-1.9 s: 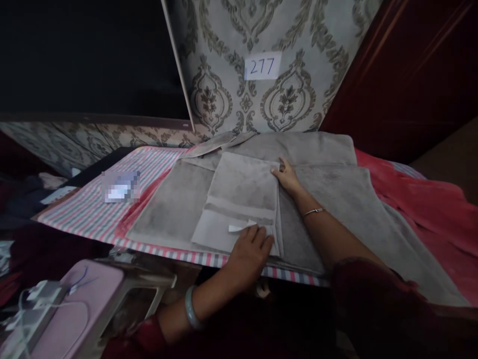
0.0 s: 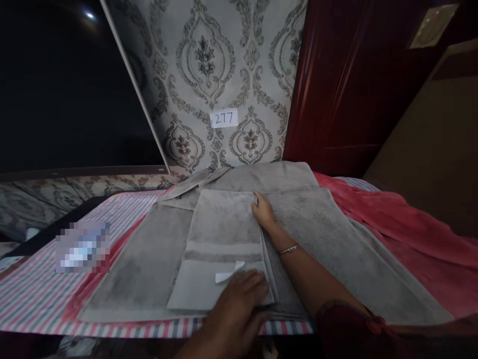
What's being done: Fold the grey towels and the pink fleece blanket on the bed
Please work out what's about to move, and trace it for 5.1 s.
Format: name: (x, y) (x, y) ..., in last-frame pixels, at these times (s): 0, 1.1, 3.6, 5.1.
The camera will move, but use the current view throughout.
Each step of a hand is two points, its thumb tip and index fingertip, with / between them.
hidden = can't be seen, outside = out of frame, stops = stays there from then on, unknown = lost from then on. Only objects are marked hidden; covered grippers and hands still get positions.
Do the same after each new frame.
folded grey towel with striped band: (224, 247) (225, 245) (228, 248) (232, 238)
left hand: (257, 303)/(269, 280) (203, 202)/(202, 196) unknown
right hand: (255, 204)/(253, 192) (239, 209)/(246, 200) (259, 231)/(259, 210) unknown

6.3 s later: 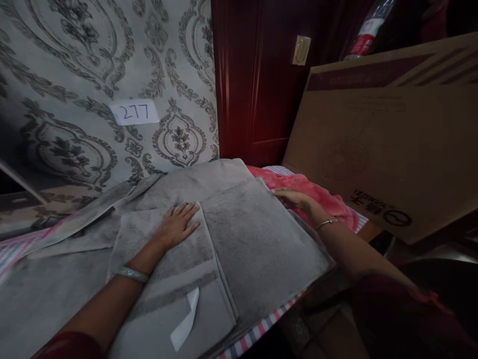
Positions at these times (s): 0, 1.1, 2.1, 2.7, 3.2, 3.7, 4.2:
folded grey towel with striped band: (170, 274) (162, 275) hidden (186, 264) (194, 271) stops
left hand: (197, 223)/(199, 208) (112, 230)/(141, 241) unknown
right hand: (270, 193)/(272, 198) (107, 328)/(100, 292) (203, 281)/(194, 275) (186, 308)/(168, 305) (161, 234)/(152, 218) (135, 241)/(130, 227) (131, 228)/(135, 225)

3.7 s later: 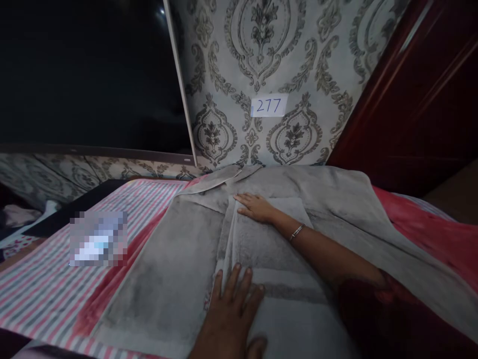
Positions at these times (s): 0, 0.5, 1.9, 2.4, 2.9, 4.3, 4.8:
folded grey towel with striped band: (273, 261) (277, 261) (283, 270) (283, 270) (282, 274) (295, 268) (292, 271)
left hand: (255, 337)/(265, 290) (256, 343)/(262, 293) (255, 323)/(257, 279) (226, 299)/(232, 279) (239, 277)/(224, 242) (236, 250)/(244, 243) (249, 227)/(251, 224)
right hand: (237, 210)/(233, 197) (235, 198)/(235, 196) (265, 246)/(262, 223) (312, 268)/(300, 247) (332, 287)/(316, 267) unknown

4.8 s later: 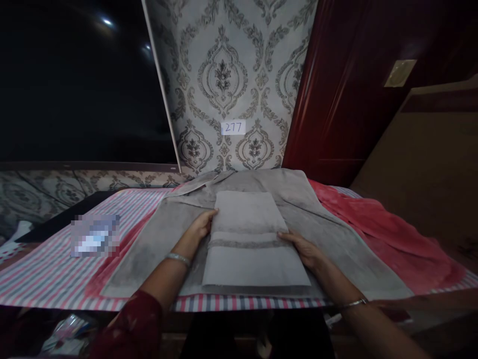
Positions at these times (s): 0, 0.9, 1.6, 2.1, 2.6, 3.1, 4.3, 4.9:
folded grey towel with striped band: (250, 236) (238, 248) (237, 245) (239, 244) (238, 230) (238, 241) (234, 240) (234, 240)
left hand: (222, 213)/(224, 212) (174, 239)/(185, 234) (214, 205)/(212, 207) (211, 204)/(210, 192) (196, 202)/(192, 192) (203, 211)/(200, 201) (225, 213)/(223, 202) (211, 217)/(209, 207)
right hand: (276, 236)/(271, 226) (260, 221)/(251, 215) (295, 234)/(295, 225) (285, 231)/(285, 226) (279, 207)/(278, 199) (271, 215)/(273, 200) (248, 210)/(245, 202) (251, 215)/(249, 207)

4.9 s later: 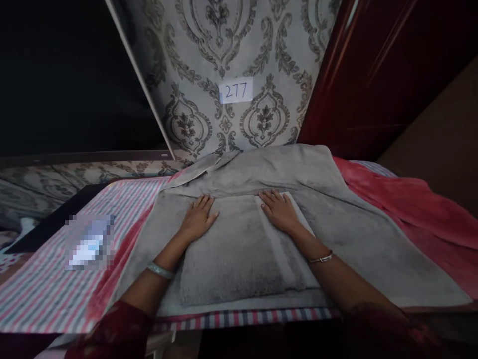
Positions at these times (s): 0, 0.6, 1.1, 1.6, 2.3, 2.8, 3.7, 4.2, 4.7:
left hand: (216, 212)/(213, 198) (212, 209)/(212, 197) (284, 274)/(274, 242) (215, 269)/(205, 244) (206, 238)/(205, 223) (247, 214)/(241, 200) (195, 224)/(196, 212) (171, 290)/(184, 252) (184, 294)/(189, 259)
right hand: (263, 205)/(259, 195) (263, 203)/(259, 193) (277, 240)/(272, 221) (277, 240)/(271, 222) (282, 213)/(273, 199) (261, 206)/(259, 195) (262, 206)/(259, 195) (319, 284)/(308, 244) (323, 272)/(304, 252)

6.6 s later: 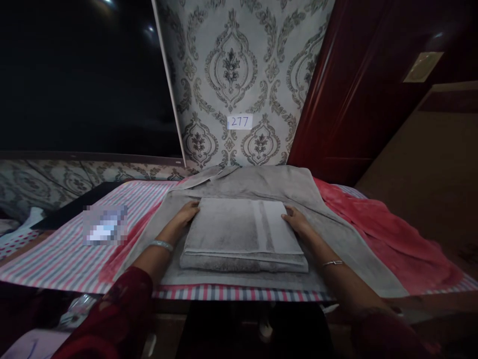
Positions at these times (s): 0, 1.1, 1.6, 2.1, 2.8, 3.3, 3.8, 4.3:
left hand: (205, 204)/(203, 202) (212, 220)/(210, 208) (260, 245)/(255, 227) (217, 248)/(209, 230) (252, 214)/(250, 203) (217, 211)/(214, 202) (232, 237)/(233, 222) (213, 256)/(212, 235)
right hand: (281, 213)/(280, 203) (257, 215)/(255, 205) (262, 227)/(260, 214) (262, 228)/(260, 214) (260, 214)/(258, 204) (260, 214)/(259, 204) (265, 231)/(261, 217) unknown

